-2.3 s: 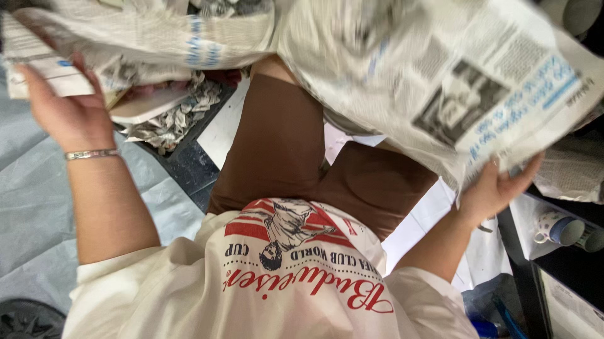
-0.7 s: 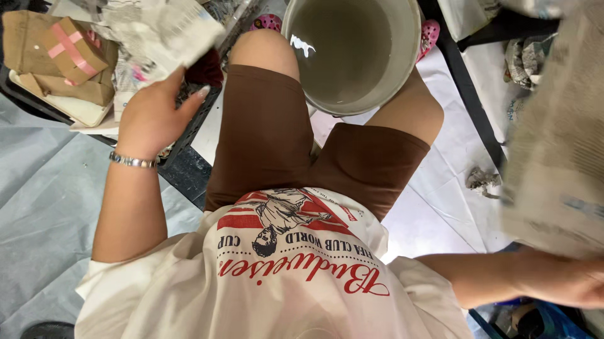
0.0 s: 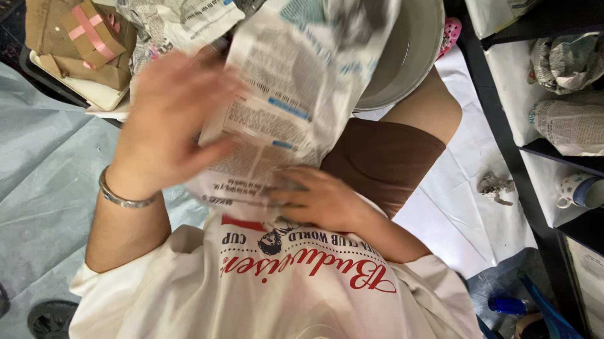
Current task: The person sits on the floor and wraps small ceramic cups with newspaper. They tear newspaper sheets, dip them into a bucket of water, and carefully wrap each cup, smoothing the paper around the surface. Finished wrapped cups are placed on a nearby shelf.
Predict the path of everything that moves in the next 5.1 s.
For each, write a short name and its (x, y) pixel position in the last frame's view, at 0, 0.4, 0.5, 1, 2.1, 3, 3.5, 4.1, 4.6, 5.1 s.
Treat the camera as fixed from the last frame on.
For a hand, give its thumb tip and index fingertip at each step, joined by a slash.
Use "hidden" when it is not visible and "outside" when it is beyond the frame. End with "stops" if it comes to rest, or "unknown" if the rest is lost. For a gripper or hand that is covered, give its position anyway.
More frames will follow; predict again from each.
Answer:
newspaper sheet with blue headings: (288, 104) (289, 108) (292, 106) (267, 118) (255, 140) (273, 180) (276, 161) (250, 136) (201, 112) (125, 109)
newspaper piece with teal picture: hidden hidden hidden hidden hidden hidden hidden (383, 110) (438, 92) (446, 1)
left hand: (237, 138)/(232, 85) (262, 80)/(234, 11) (257, 70)/(226, 25) (197, 52)/(199, 59) (241, 31)/(231, 27) (316, 79)/(311, 65) (278, 62)/(263, 56) (210, 41)/(199, 38) (113, 47)/(112, 41) (37, 101)/(44, 97)
right hand: (293, 217)/(282, 209) (236, 240)/(222, 234) (231, 242)/(220, 237) (346, 94)/(367, 74) (306, 217)/(297, 204) (346, 94)/(346, 92) (360, 104)/(369, 96) (406, 95)/(408, 94) (480, 95)/(475, 95) (486, 12)/(494, 8)

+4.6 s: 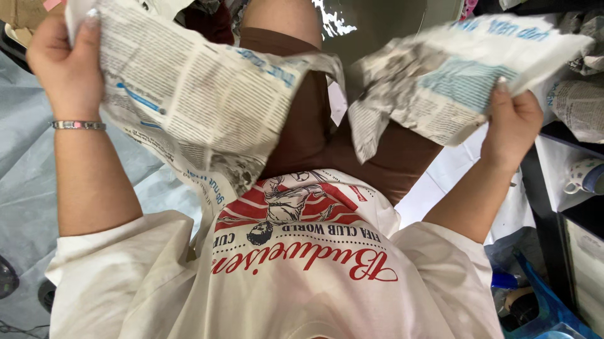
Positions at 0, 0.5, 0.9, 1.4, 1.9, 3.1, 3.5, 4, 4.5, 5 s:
newspaper sheet with blue headings: (193, 99) (116, 94) (162, 106) (137, 126) (198, 65) (223, 84) (221, 89) (223, 93) (228, 89) (227, 87)
newspaper piece with teal picture: (453, 80) outside outside outside outside stops
narrow newspaper strip: hidden hidden hidden hidden hidden hidden hidden hidden (335, 92) (384, 81)
left hand: (92, 28)/(90, 22) (21, 86)/(29, 82) (77, 96)/(86, 96) (73, 94)/(80, 85) (93, 1)/(87, 16) (301, 105)/(303, 78) (303, 104)/(303, 73) (306, 113)/(302, 67) stops
right hand: (500, 85)/(495, 84) outside outside outside (269, 28)/(270, 13) (355, 69)/(344, 66) (349, 65)/(363, 42) (318, 82)/(318, 78) (333, 78)/(333, 75) (402, 65)/(402, 61)

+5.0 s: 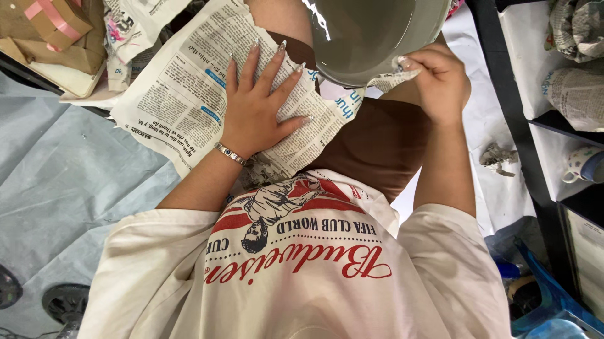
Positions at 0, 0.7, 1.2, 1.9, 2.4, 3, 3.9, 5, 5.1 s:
newspaper sheet with blue headings: (222, 99) (214, 100) (212, 99) (216, 94) (215, 98) (207, 105) (237, 101) (270, 83) (282, 79)
narrow newspaper strip: (385, 81) (351, 108) (407, 144) (336, 107) (329, 83) outside hidden hidden hidden
left hand: (306, 120)/(298, 72) (302, 119)/(299, 73) (303, 120)/(299, 76) (302, 119)/(290, 64) (304, 119)/(291, 63) (308, 132)/(303, 87) (307, 126)/(308, 88) (294, 129)/(298, 88) (307, 127)/(309, 83)
right hand: (403, 64)/(403, 59) (338, 115)/(337, 91) (361, 139)/(370, 131) (315, 80)/(318, 78) (322, 54)/(324, 54) outside outside outside outside

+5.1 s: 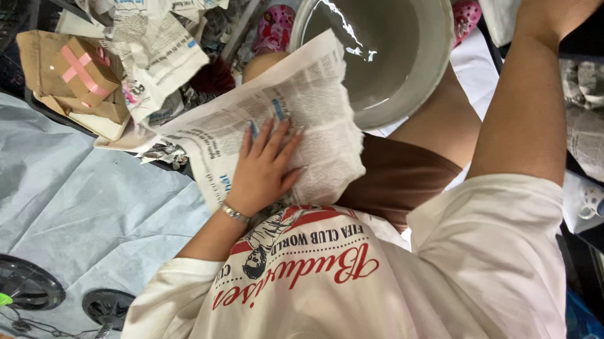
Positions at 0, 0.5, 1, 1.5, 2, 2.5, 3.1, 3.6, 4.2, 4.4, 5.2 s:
newspaper sheet with blue headings: (274, 132) (290, 145) (285, 137) (269, 139) (257, 132) (244, 143) (262, 137) (278, 134) (236, 141) stops
pale green ceramic cup: hidden hidden outside (291, 145) (273, 154) (260, 142) (279, 147) (276, 145) (268, 154) (267, 152) (265, 138)
left hand: (300, 169)/(297, 133) (311, 178)/(311, 143) (311, 165)/(306, 128) (288, 181)/(247, 113) (263, 209)/(236, 142) (279, 175)/(237, 152) (293, 180)/(259, 154) (287, 182)/(257, 147) (282, 177)/(257, 135) (282, 175)/(255, 135) (291, 217)/(279, 203)
right hand: (509, 3)/outside outside (471, 16)/(470, 3) (308, 180)/(301, 173) (295, 184)/(288, 175) (341, 153)/(346, 133) (346, 162)/(338, 155) (351, 125)/(333, 111) (280, 172)/(269, 149) (268, 179)/(273, 164) (277, 183)/(282, 166)

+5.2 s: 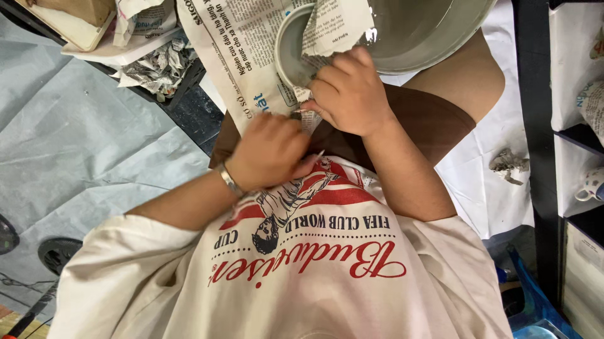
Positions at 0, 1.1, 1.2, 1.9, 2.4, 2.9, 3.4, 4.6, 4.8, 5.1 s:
newspaper sheet with blue headings: (264, 52) (276, 43) (275, 39) (319, 87) (300, 93) (293, 70) (296, 67) (280, 56) (271, 54) (273, 50)
pale green ceramic cup: (304, 47) (298, 50) (301, 53) (311, 64) (308, 58) (293, 54) (293, 60) (294, 61) (289, 59) (287, 57)
left hand: (304, 159)/(294, 140) (259, 113)/(269, 103) (248, 93)/(255, 89) (290, 41)/(297, 12) (287, 38)/(295, 8) (295, 50)/(288, 20) (292, 33)/(287, 23) (277, 124)/(271, 67) (284, 138)/(291, 113) (273, 110)/(285, 108)
right hand: (304, 110)/(316, 89) (311, 156)/(301, 87) (312, 158)/(303, 90) (334, 124)/(352, 85) (330, 107)/(354, 51) (291, 95)/(305, 57) (303, 123)/(311, 93) (306, 119)/(304, 99) (307, 118)/(304, 99) (304, 122)/(303, 101)

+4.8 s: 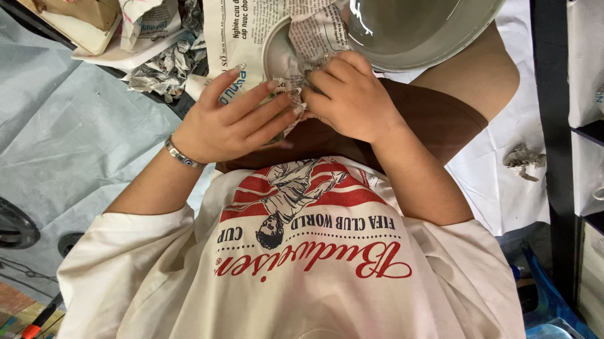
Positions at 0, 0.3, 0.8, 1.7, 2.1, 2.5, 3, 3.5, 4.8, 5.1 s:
newspaper sheet with blue headings: (274, 47) (276, 43) (289, 40) (269, 38) (267, 30) (277, 18) outside (279, 4) (294, 21) (288, 12)
pale green ceramic cup: (293, 52) (290, 50) (294, 42) (293, 32) (292, 31) (288, 32) (289, 33) (287, 39) stops
left hand: (287, 134)/(294, 108) (276, 105)/(288, 104) (291, 86)/(295, 73) (284, 132)/(287, 143) (232, 74)/(167, 27) (219, 38)/(222, 39) outside/(228, 16) (255, 59)/(255, 45) (257, 57)/(297, 40) (274, 65)/(290, 42)
right hand: (311, 113)/(307, 94) (308, 117)/(306, 95) (298, 114)/(314, 93) (302, 89)/(307, 81) (295, 73)/(311, 83) (290, 88)/(305, 87) (289, 98)/(296, 89) (291, 108)/(293, 94) (283, 109)/(285, 87) (284, 111)/(287, 88)

